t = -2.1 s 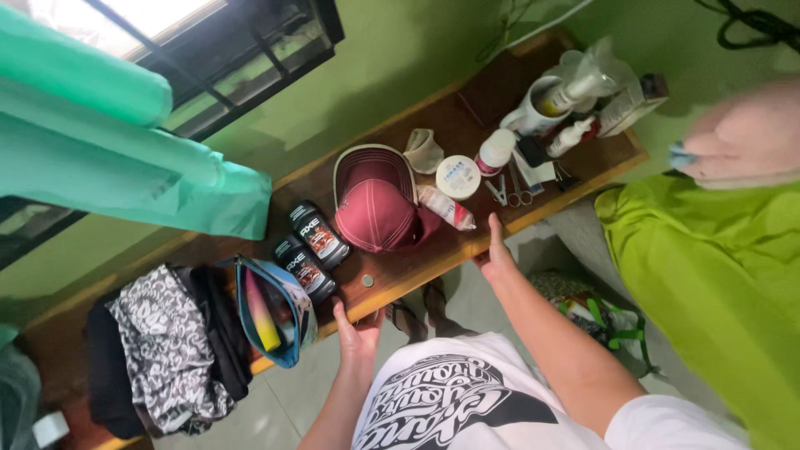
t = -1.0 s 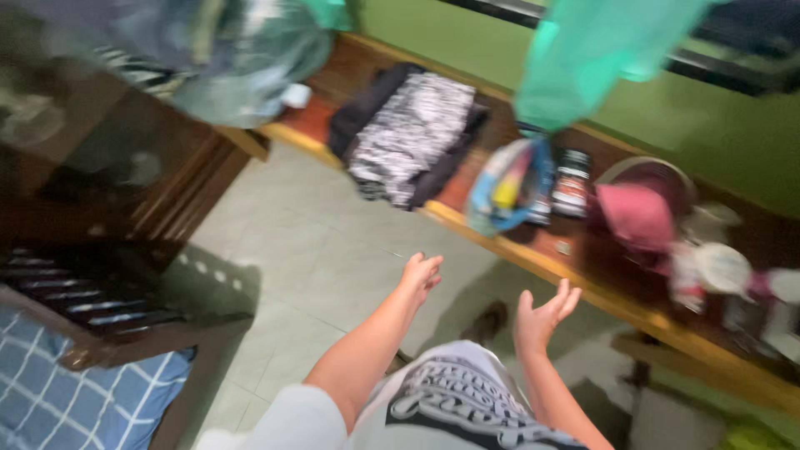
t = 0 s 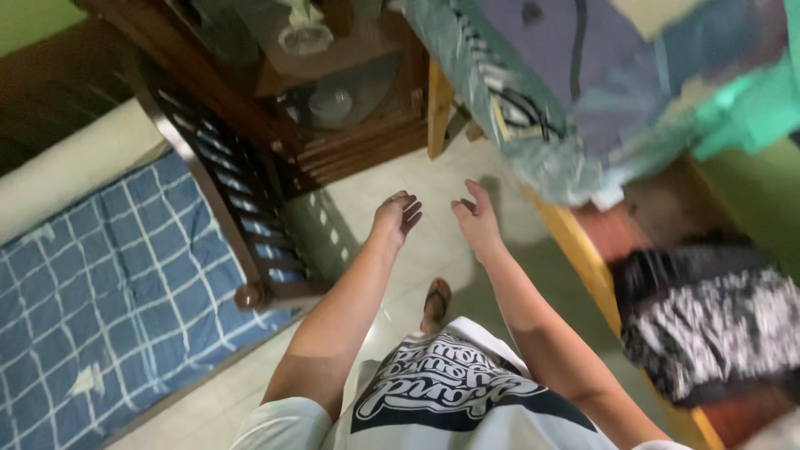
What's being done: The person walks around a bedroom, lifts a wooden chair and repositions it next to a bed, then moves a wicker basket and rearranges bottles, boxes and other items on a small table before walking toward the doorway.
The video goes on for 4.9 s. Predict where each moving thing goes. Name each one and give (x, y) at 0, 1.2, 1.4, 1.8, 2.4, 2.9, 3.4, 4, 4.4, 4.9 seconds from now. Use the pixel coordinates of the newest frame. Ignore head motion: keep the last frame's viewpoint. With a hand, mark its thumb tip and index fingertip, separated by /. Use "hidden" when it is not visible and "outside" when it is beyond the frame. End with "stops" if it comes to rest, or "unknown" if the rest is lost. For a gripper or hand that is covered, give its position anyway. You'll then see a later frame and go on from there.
left hand: (408, 194)/(408, 189) (439, 43)/(444, 41) (444, 54)/(451, 53) (454, 54)/(462, 58) (440, 60)/(451, 69) (417, 90)/(428, 107) (415, 94)/(424, 109) (512, 276)/(525, 281) (596, 337)/(613, 339) (648, 400)/(704, 393)
right hand: (454, 203)/(468, 179) (475, 47)/(465, 48) (474, 65)/(465, 64) (455, 78)/(450, 86) (454, 91)/(447, 94) (450, 113)/(445, 117) (467, 183)/(478, 199) (544, 291)/(564, 305) (600, 338)/(614, 341) (666, 432)/(688, 433)

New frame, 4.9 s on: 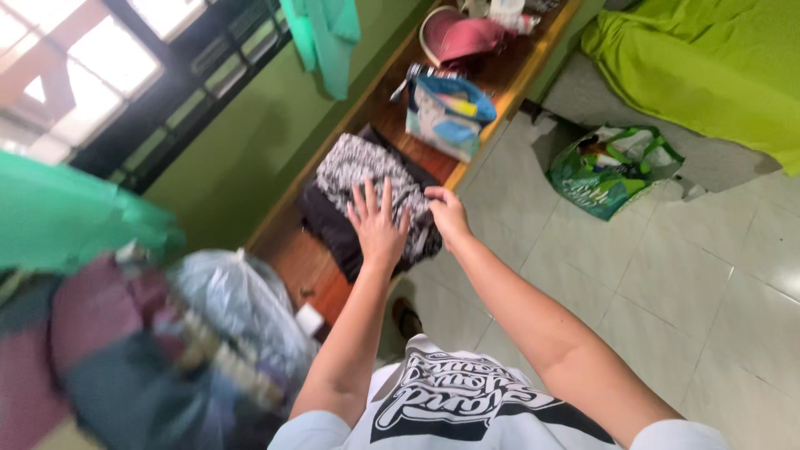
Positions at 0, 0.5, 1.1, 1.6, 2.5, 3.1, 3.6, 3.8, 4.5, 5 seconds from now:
left hand: (410, 208)/(387, 179) (468, 202)/(468, 170) (526, 98)/(522, 63) (505, 118)/(501, 86) (494, 113)/(486, 86) (500, 107)/(490, 80) (510, 128)/(506, 116) (453, 201)/(449, 205) (369, 254)/(366, 232) (371, 258)/(365, 235)
right hand: (426, 192)/(420, 178) (498, 160)/(495, 159) (521, 63)/(526, 75) (522, 40)/(511, 64) (523, 30)/(511, 55) (523, 34)/(510, 55) (518, 41)/(507, 61) (529, 69)/(516, 87) (446, 138)/(444, 150) (452, 134)/(451, 144)

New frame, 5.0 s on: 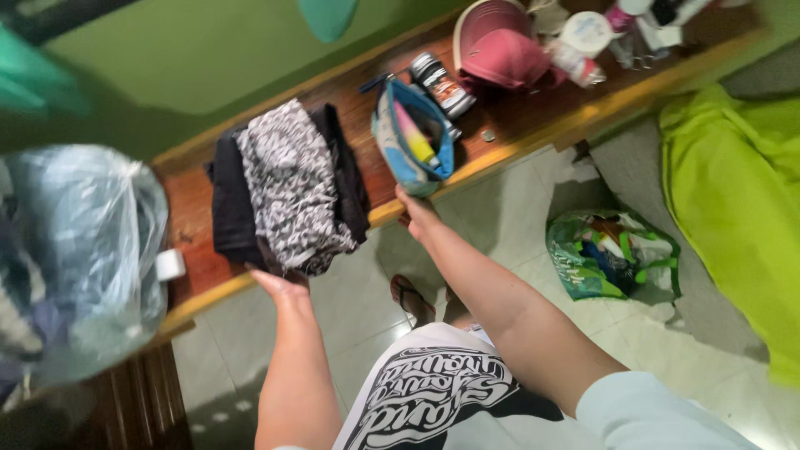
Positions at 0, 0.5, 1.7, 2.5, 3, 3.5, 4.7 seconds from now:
left hand: (237, 259)/(257, 228) (270, 287)/(302, 265) (488, 170)/(501, 135) (506, 178)/(513, 133) (488, 265)/(507, 249) (570, 330)/(577, 327) outside
right hand: (390, 174)/(394, 180) (490, 167)/(495, 166) (597, 88)/(577, 108) (559, 171)/(587, 139) (602, 322)/(602, 321) (610, 422)/(609, 414) outside

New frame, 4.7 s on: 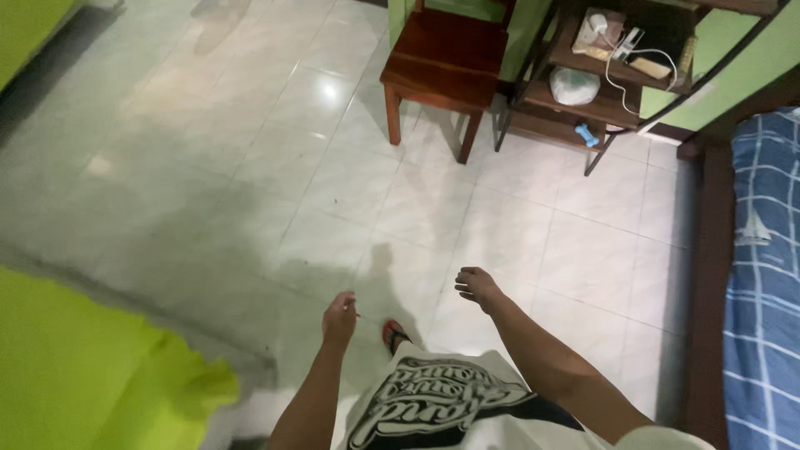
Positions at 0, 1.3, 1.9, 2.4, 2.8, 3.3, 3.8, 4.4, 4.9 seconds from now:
reddish-brown wooden chair: (446, 56) (446, 56) (446, 56) (455, 63) (452, 68) (427, 85) (431, 82) (430, 89) (431, 90)
left hand: (351, 300)/(353, 292) (392, 61)/(389, 48) outside outside outside outside outside outside outside
right hand: (459, 274)/(460, 269) (479, 76)/(492, 67) outside outside outside outside outside outside outside

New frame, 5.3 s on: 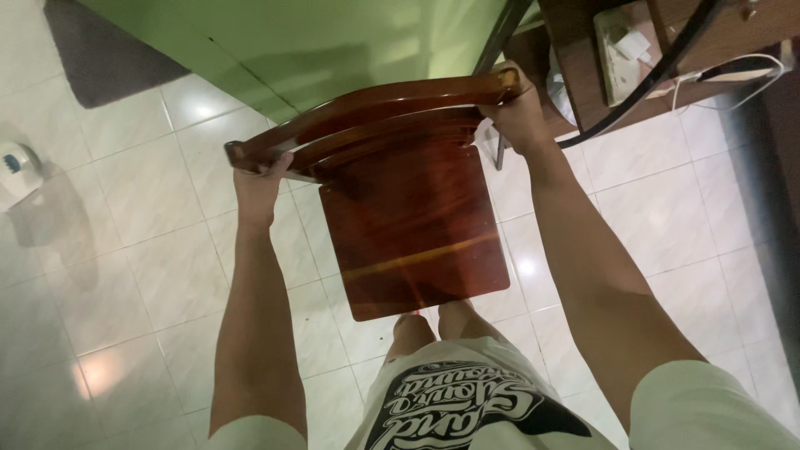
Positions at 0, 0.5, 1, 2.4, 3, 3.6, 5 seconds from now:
reddish-brown wooden chair: (404, 198) (403, 218) (421, 272) outside outside outside outside
left hand: (289, 156)/(276, 143) (247, 173)/(243, 177) (287, 223)/(287, 223) outside outside outside outside
right hand: (471, 99)/(483, 80) (462, 160)/(482, 137) (547, 298)/(550, 290) outside outside outside outside

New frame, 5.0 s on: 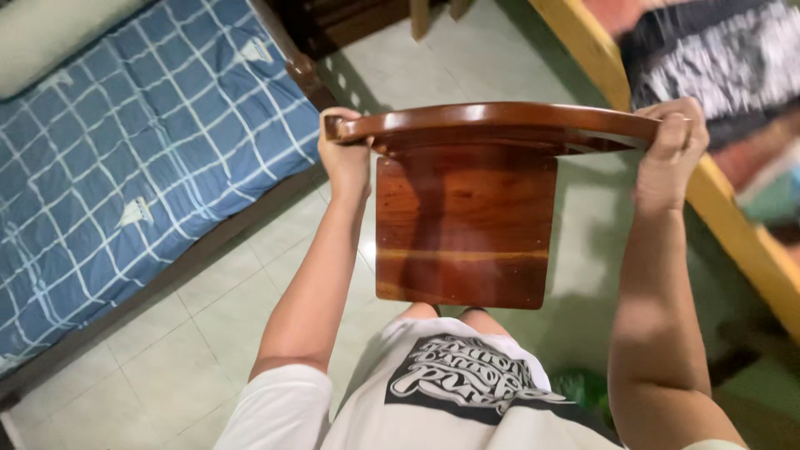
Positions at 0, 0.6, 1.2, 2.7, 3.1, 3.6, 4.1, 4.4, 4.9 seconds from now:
reddish-brown wooden chair: (468, 200) (422, 48) outside (381, 33) (382, 41) (371, 22) (362, 9) stops
left hand: (371, 136)/(355, 119) (320, 67)/(296, 60) (304, 45)/(283, 34) (377, 171)/(357, 177) (376, 171)/(372, 174) (359, 145)/(355, 149) (385, 147)/(356, 134) (422, 144)/(404, 128) (364, 122)/(343, 107)
right hand: (675, 113)/(650, 128) outside outside (474, 95)/(488, 80) (483, 79)/(488, 82) (468, 54)/(473, 58) (442, 91)/(441, 65) (426, 150)/(421, 123) (425, 94)/(428, 80)

